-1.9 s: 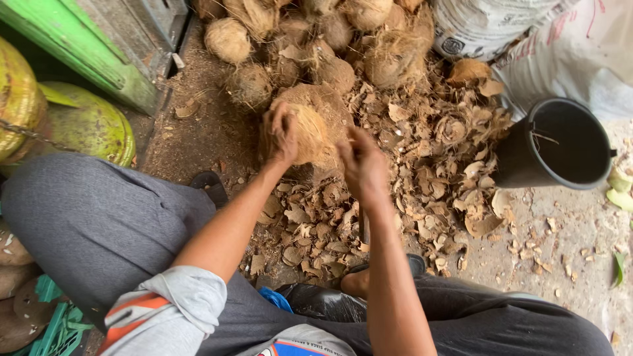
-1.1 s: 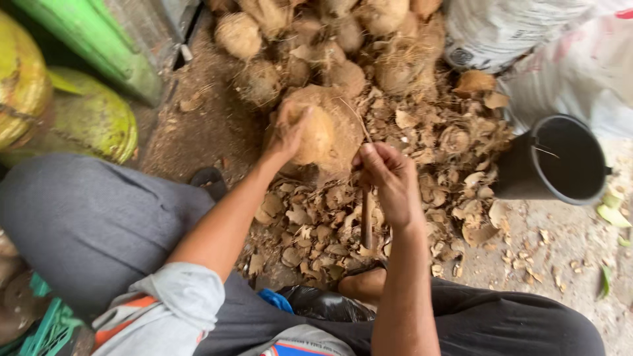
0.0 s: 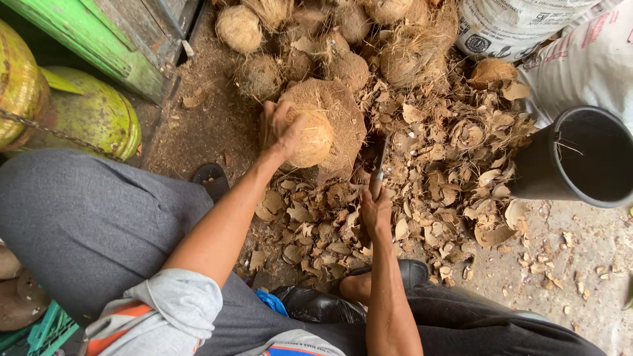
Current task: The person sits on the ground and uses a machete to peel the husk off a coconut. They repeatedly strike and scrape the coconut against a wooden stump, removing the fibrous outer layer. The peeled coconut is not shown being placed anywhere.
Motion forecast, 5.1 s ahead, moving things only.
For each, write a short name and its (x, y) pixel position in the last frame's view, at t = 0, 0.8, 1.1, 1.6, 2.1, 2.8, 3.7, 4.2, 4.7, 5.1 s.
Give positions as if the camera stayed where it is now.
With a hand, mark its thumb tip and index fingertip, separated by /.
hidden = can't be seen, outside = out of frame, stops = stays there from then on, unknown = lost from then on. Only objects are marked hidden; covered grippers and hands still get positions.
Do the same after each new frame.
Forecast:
machete with wooden handle: (377, 178) (369, 187) (356, 191) (367, 183) (374, 188) (352, 198) (341, 189) (339, 194) (334, 191) (337, 196)
left hand: (310, 111)/(294, 107) (320, 122)/(302, 99) (302, 101)/(296, 119) (300, 103)/(294, 123) (301, 115)/(293, 125) (301, 110)/(293, 119) (306, 112)/(292, 132) (293, 121)/(289, 128) (291, 114)/(289, 129) (296, 115)/(294, 119)
right hand: (367, 190)/(369, 193) (351, 195)/(355, 200) (343, 196)/(345, 206) (345, 191)/(348, 205) (343, 193)/(343, 209) (333, 187)/(331, 201) (323, 184)/(321, 202) (324, 206)/(324, 211) (319, 199)/(322, 217) (324, 198)/(328, 203)

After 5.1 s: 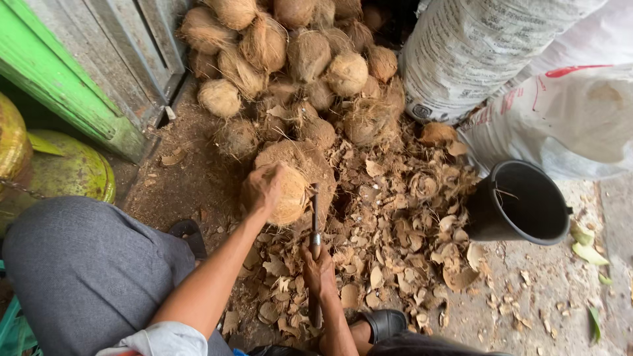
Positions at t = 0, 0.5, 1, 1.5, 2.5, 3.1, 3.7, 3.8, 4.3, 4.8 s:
machete with wooden handle: (315, 239) (342, 221) (323, 235) (325, 228) (318, 226) (315, 227) (322, 237) (322, 232) (325, 230) (344, 227)
left hand: (276, 168)/(274, 171) (279, 163)/(274, 167) (281, 166)/(277, 170) (278, 168)/(273, 171) (276, 165)/(272, 169) (276, 160)/(272, 168) (266, 159)/(266, 168) (268, 159)/(271, 166) (281, 160)/(278, 172) (276, 163)/(269, 183)
right hand: (304, 243)/(309, 249) (327, 226)/(325, 239) (310, 229)/(308, 240) (309, 227)/(309, 239) (304, 231)/(307, 245) (307, 228)/(303, 238) (312, 245)/(314, 257) (313, 241)/(314, 254) (308, 234)/(307, 246) (319, 228)/(317, 241)

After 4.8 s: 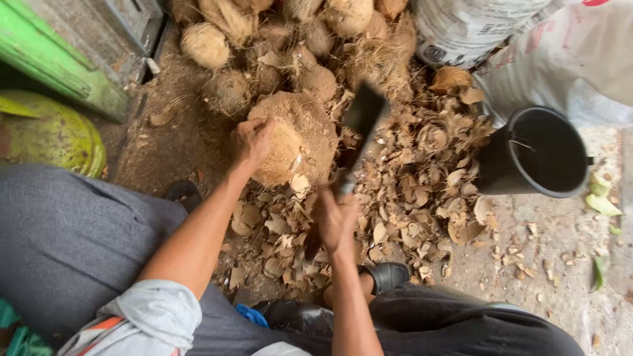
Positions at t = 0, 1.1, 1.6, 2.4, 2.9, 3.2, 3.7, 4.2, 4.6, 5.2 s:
light brown coconut: (271, 152) (269, 159) (272, 146) (273, 145) (264, 141) (267, 153) (270, 149) (272, 153) (272, 162) (268, 163)
machete with wooden handle: (344, 186) (318, 187) (335, 182) (324, 182) (318, 172) (316, 185) (340, 182) (329, 193) (333, 191) (309, 200)
left hand: (269, 118)/(263, 141) (264, 134)/(258, 133) (269, 116)/(266, 125) (269, 115)/(269, 120) (262, 120)/(249, 111) (259, 119)/(256, 128) (268, 121)/(244, 130) (268, 126)/(259, 131) stops
right hand: (317, 188)/(316, 201) (304, 197)/(307, 201) (320, 186)/(322, 204) (305, 185)/(306, 198) (304, 196)/(305, 207) (302, 190)/(303, 201) (310, 188)/(310, 203) (305, 185)/(304, 199) (310, 188)/(311, 203) (298, 202)/(303, 207)

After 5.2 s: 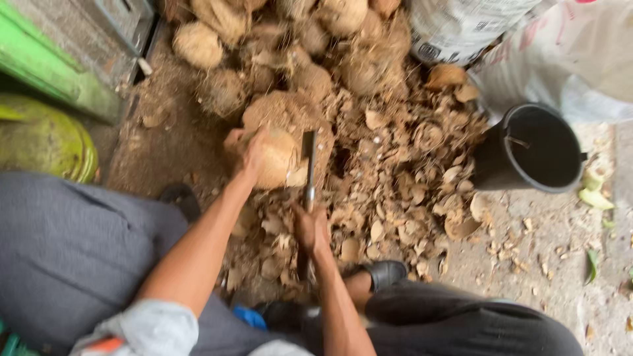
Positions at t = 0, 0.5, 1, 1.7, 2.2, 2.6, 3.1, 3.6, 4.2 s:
light brown coconut: (268, 157) (271, 146) (268, 139) (274, 140) (274, 145) stops
machete with wooden handle: (310, 195) (310, 188) (312, 180) (317, 184) (314, 188) (311, 180) (318, 184) (340, 182) (311, 184)
left hand: (270, 121)/(257, 126) (276, 119)/(267, 120) (269, 102)/(259, 114) (270, 112)/(263, 124) (269, 111)/(263, 115) (260, 117)/(259, 130) (262, 112)/(257, 128) (265, 119)/(261, 133) (263, 115)/(237, 126)
right hand: (299, 197)/(303, 202) (294, 200)/(297, 210) (292, 191)/(296, 204) (300, 181)/(302, 196) (301, 192)/(302, 204) (301, 195)/(301, 195) (302, 189)/(305, 207) (309, 187)/(308, 205) (300, 197)/(298, 206)

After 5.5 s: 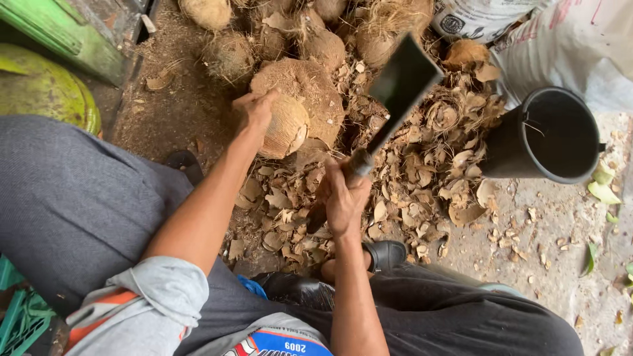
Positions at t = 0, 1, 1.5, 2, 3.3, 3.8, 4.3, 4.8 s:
machete with wooden handle: (360, 163) (350, 163) (353, 175) (312, 166) (329, 173) (328, 171) (344, 171) (316, 170)
left hand: (272, 97)/(265, 114) (273, 98)/(259, 115) (277, 98)/(260, 113) (274, 97)/(259, 112) (288, 93)/(274, 108) (292, 96)/(284, 102) (284, 99)/(256, 109) (272, 92)/(262, 107)
right hand: (325, 171)/(326, 183) (325, 171)/(323, 189) (320, 168)/(322, 186) (296, 180)/(299, 186) (314, 175)/(316, 190) (310, 170)/(306, 180) (320, 171)/(321, 189) (299, 175)/(300, 181)

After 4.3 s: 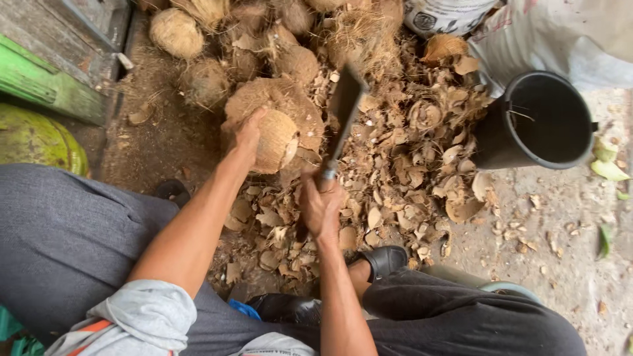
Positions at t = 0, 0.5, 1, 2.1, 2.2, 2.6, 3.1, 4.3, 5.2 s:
machete with wooden handle: (327, 174) (301, 177) (311, 175) (341, 171) (335, 181) (324, 184) (298, 178) (324, 168) (309, 182)
left hand: (263, 111)/(238, 124) (248, 106)/(243, 121) (261, 115)/(251, 117) (263, 112)/(238, 118) (264, 110)/(247, 121) (261, 113)/(246, 133) (257, 115)/(246, 133) (252, 117)/(242, 130) (253, 124)/(248, 134)
right hand: (304, 177)/(307, 195) (285, 184)/(287, 190) (292, 187)/(296, 192) (307, 173)/(306, 197) (306, 170)/(304, 191) (297, 177)/(296, 193) (292, 191)/(288, 197) (295, 176)/(296, 193) (290, 186)/(293, 201)

